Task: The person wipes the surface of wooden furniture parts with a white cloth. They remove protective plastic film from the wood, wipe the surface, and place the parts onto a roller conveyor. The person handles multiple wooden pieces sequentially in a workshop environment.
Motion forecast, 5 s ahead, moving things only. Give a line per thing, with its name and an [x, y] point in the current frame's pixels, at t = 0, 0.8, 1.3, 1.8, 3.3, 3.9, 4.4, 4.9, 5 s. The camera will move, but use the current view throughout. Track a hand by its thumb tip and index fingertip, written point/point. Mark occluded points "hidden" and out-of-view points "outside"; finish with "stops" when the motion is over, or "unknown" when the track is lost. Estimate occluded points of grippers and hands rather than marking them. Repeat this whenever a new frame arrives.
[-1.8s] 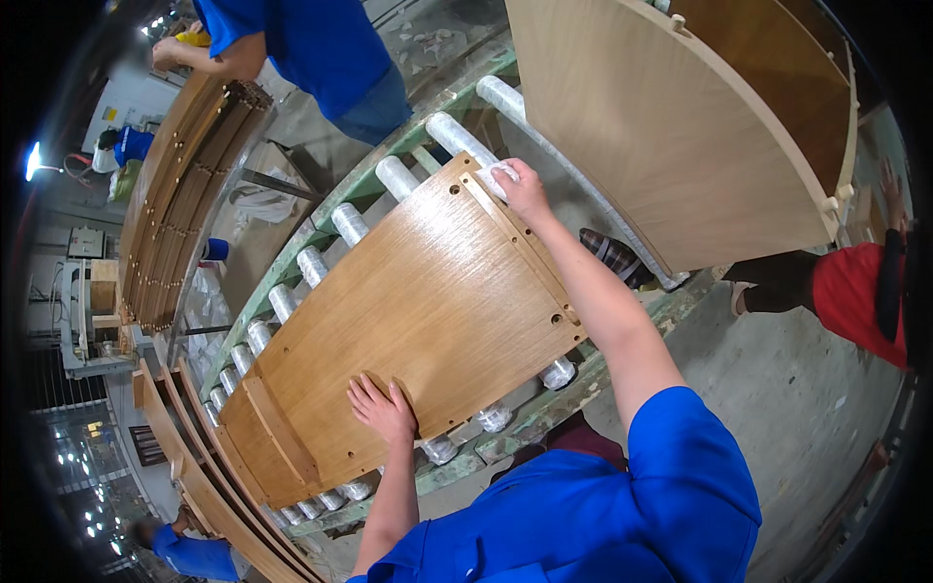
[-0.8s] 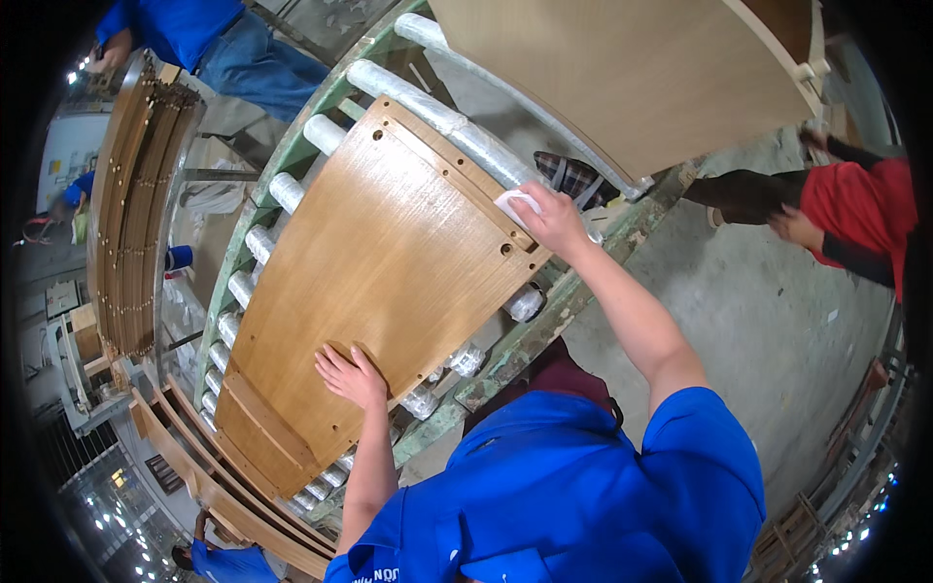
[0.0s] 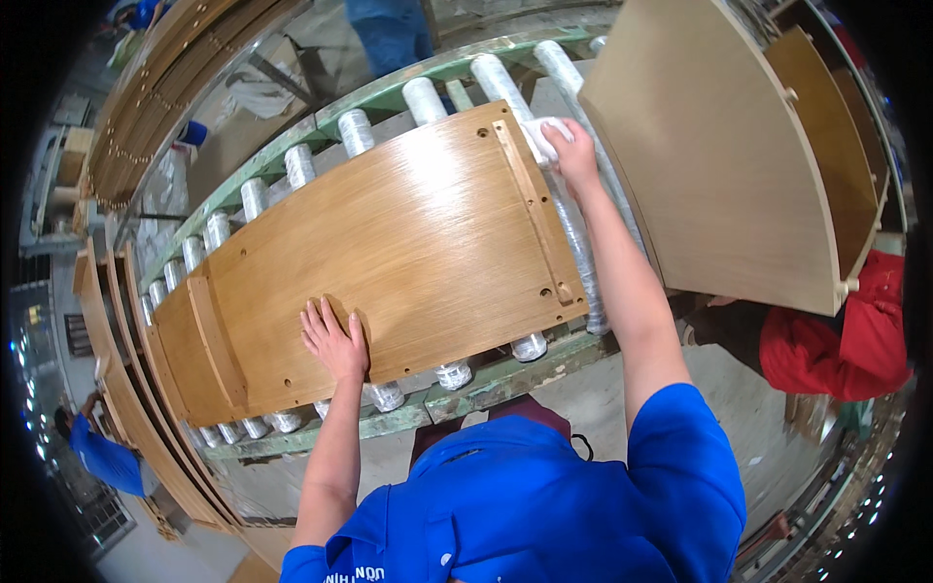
white cloth-like pouch: [547, 136] [530, 116] [566, 193] [576, 214] [309, 307] [238, 276] [276, 378] [263, 297] [255, 270]
right hand: [545, 122]/[545, 124] [516, 112]/[529, 104] [554, 190]/[564, 184] [566, 211]/[575, 207] [299, 289]/[305, 286] [232, 278]/[243, 270] [272, 381]/[278, 373] [256, 295]/[262, 282] [246, 268]/[253, 255]

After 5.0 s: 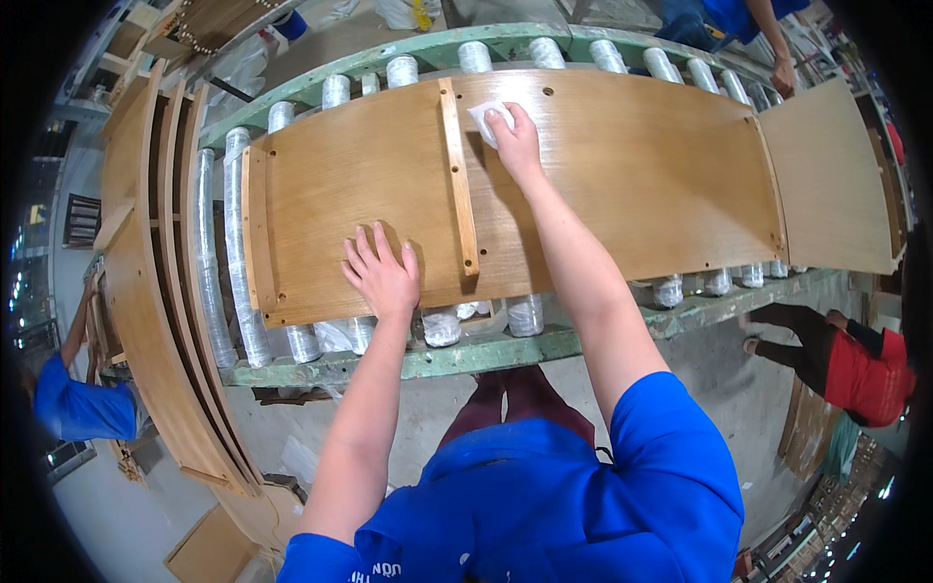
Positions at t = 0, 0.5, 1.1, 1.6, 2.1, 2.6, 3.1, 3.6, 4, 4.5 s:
white cloth-like pouch: [491, 120] [472, 98] [490, 197] [503, 254] [517, 285] [341, 229] [250, 280] [243, 204] [251, 155] [258, 141]
long wooden panel with battens: [566, 172] [566, 172] [566, 172] [566, 172] [562, 169] [500, 175] [369, 195] [257, 315] stops
right hand: [487, 111]/[490, 105] [463, 88]/[475, 87] [484, 190]/[491, 184] [498, 250]/[503, 242] [513, 283]/[516, 275] [333, 222]/[325, 212] [240, 290]/[246, 272] [233, 213]/[241, 198] [244, 162]/[251, 147] [246, 145]/[257, 129]

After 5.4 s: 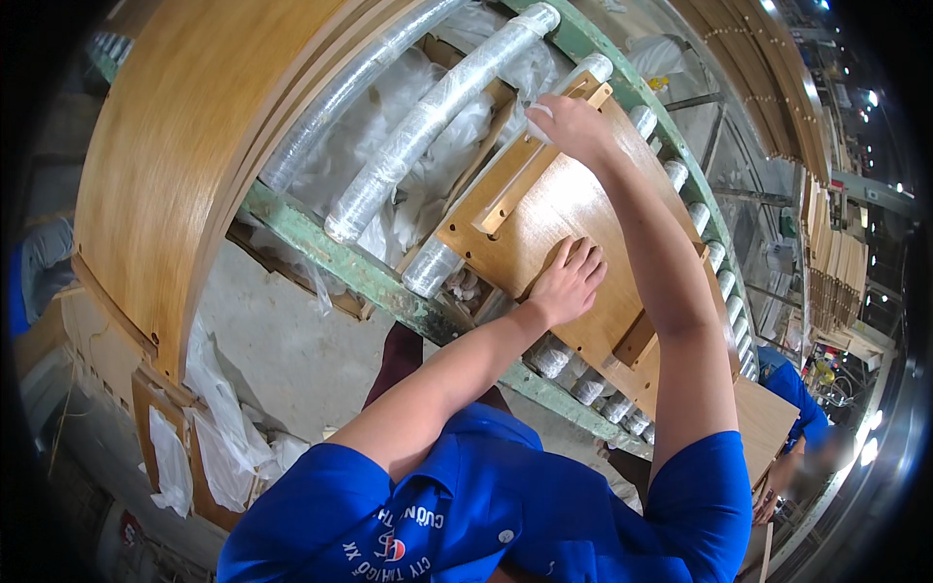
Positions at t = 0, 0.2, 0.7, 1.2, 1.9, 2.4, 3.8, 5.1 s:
white cloth-like pouch: [538, 121] [537, 124] [466, 194] [465, 215] [491, 255] [552, 311] [629, 401] [661, 435]
left hand: [597, 291]/[605, 261] [597, 293]/[606, 261] [590, 288]/[591, 263] [426, 352]/[431, 342] [412, 339]/[415, 328] [419, 334]/[422, 324] [489, 358]/[488, 349] [469, 377]/[451, 372]
right hand: [533, 111]/[543, 110] [531, 113]/[542, 113] [454, 188]/[465, 176] [456, 209]/[470, 200] [486, 250]/[495, 238] [552, 305]/[557, 300] [638, 400]/[636, 395] [669, 436]/[665, 432]

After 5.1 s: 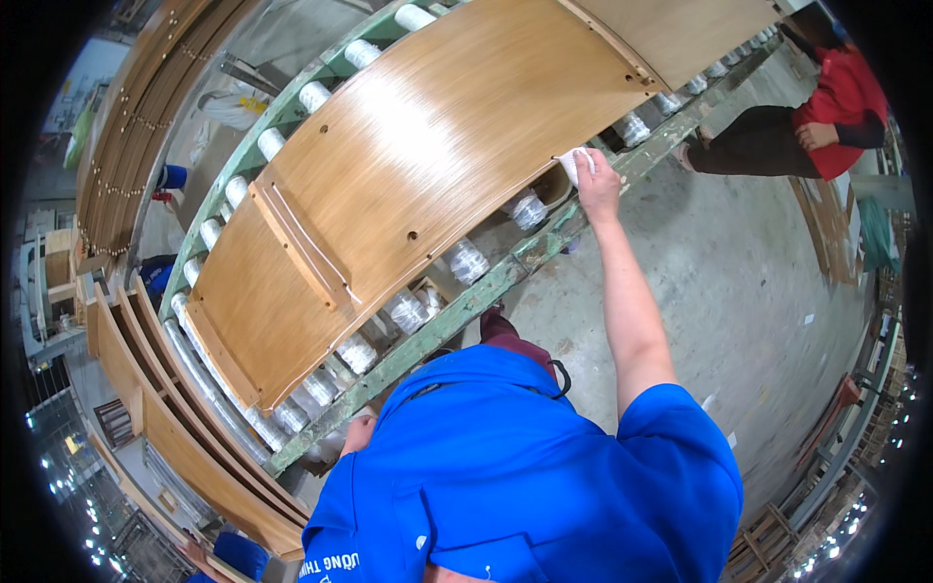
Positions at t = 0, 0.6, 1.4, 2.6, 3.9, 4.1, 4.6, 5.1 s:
white cloth-like pouch: [576, 163] [623, 125] [665, 104] [653, 360] [797, 433] [796, 430] [849, 377] [867, 323]
left hand: [379, 412]/[379, 418] [392, 408]/[388, 415] [389, 385]/[385, 393] [479, 414]/[473, 411] [766, 294]/[759, 288] [801, 298]/[796, 291] [815, 290]/[810, 286] [843, 240]/[838, 235]
right hand: [578, 151]/[582, 149] [628, 114]/[629, 114] [673, 94]/[673, 97] [671, 342]/[654, 345] [798, 440]/[803, 429] [796, 439]/[803, 426] [850, 381]/[853, 371] [867, 326]/[870, 317]

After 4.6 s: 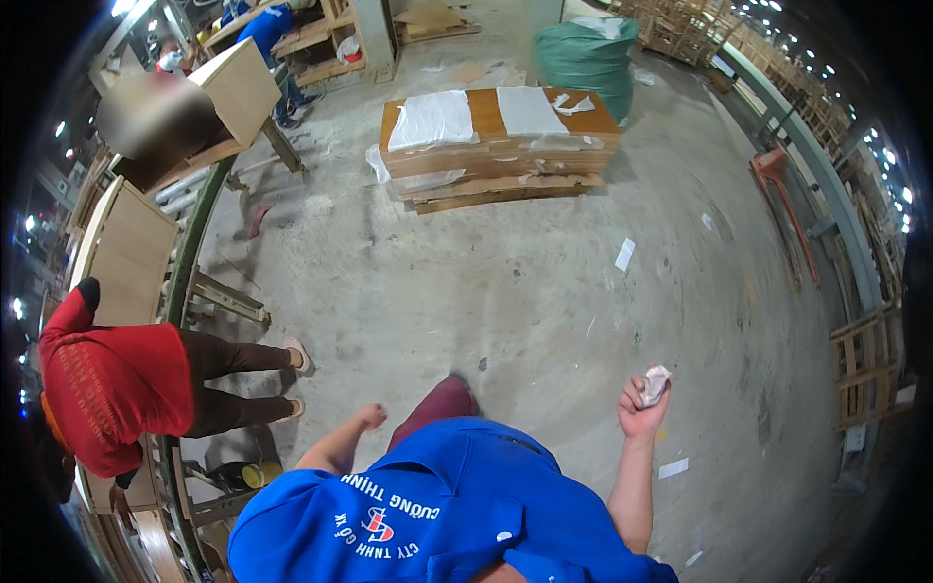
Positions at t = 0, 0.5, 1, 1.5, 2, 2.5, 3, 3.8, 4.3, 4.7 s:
white cloth-like pouch: [655, 383] [618, 214] [572, 119] [533, 104] [526, 116] [534, 110] [585, 115] [611, 115] [617, 116] [603, 108]
large white foam sheet: [433, 120] [433, 120] [433, 120] [433, 120] [437, 125] [483, 105] [510, 116] hidden hidden hidden
thin translucent foam sheet: [531, 112] [531, 112] [531, 112] [531, 112] [531, 112] [531, 112] [545, 123] [502, 305] stops
torn white foam strip: [571, 105] [571, 105] [571, 105] [571, 105] [571, 105] [571, 105] [571, 105] [567, 105] [574, 174] [529, 170]
left hand: [398, 419]/[392, 421] [439, 223]/[433, 225] [465, 174]/[462, 181] [407, 120]/[403, 120] [424, 106]/[413, 112] [499, 103]/[491, 105] [529, 129]/[524, 127] [554, 108]/[548, 106] [564, 173]/[559, 180] [531, 176]/[527, 182]
right hand: [669, 377]/[652, 365] [631, 208]/[611, 196] [580, 112]/[563, 112] [541, 99]/[526, 101] [536, 109]/[523, 112] [546, 107]/[531, 106] [593, 112]/[580, 110] [619, 115]/[607, 109] [625, 117]/[613, 110] [610, 105]/[597, 103]

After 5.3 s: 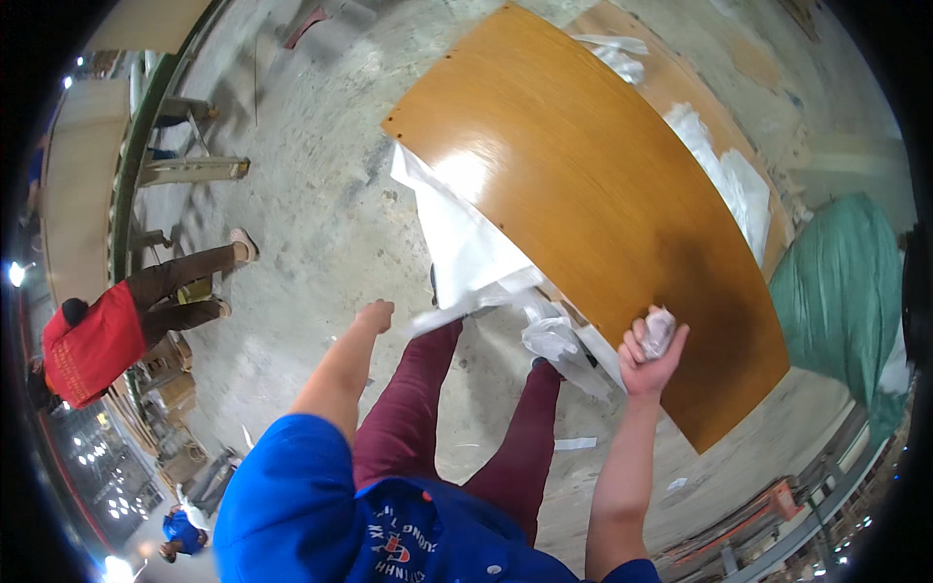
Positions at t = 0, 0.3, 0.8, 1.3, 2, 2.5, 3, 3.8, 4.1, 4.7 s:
white cloth-like pouch: [657, 331] [515, 145] [522, 10] [518, 14] [481, 45] [460, 63] [423, 104] [414, 139] [415, 141] [462, 186]
left hand: [396, 310]/[394, 295] [437, 209]/[422, 198] [310, 325]/[309, 327] [342, 347]/[343, 351] unknown
right hand: [689, 324]/[658, 305] [535, 125]/[502, 127] [519, 2]/[525, 8] outside/[527, 8] [477, 31]/[490, 40] [455, 50]/[469, 59] [418, 92]/[433, 101] [407, 130]/[423, 136] [407, 134]/[424, 142] [458, 179]/[472, 188]

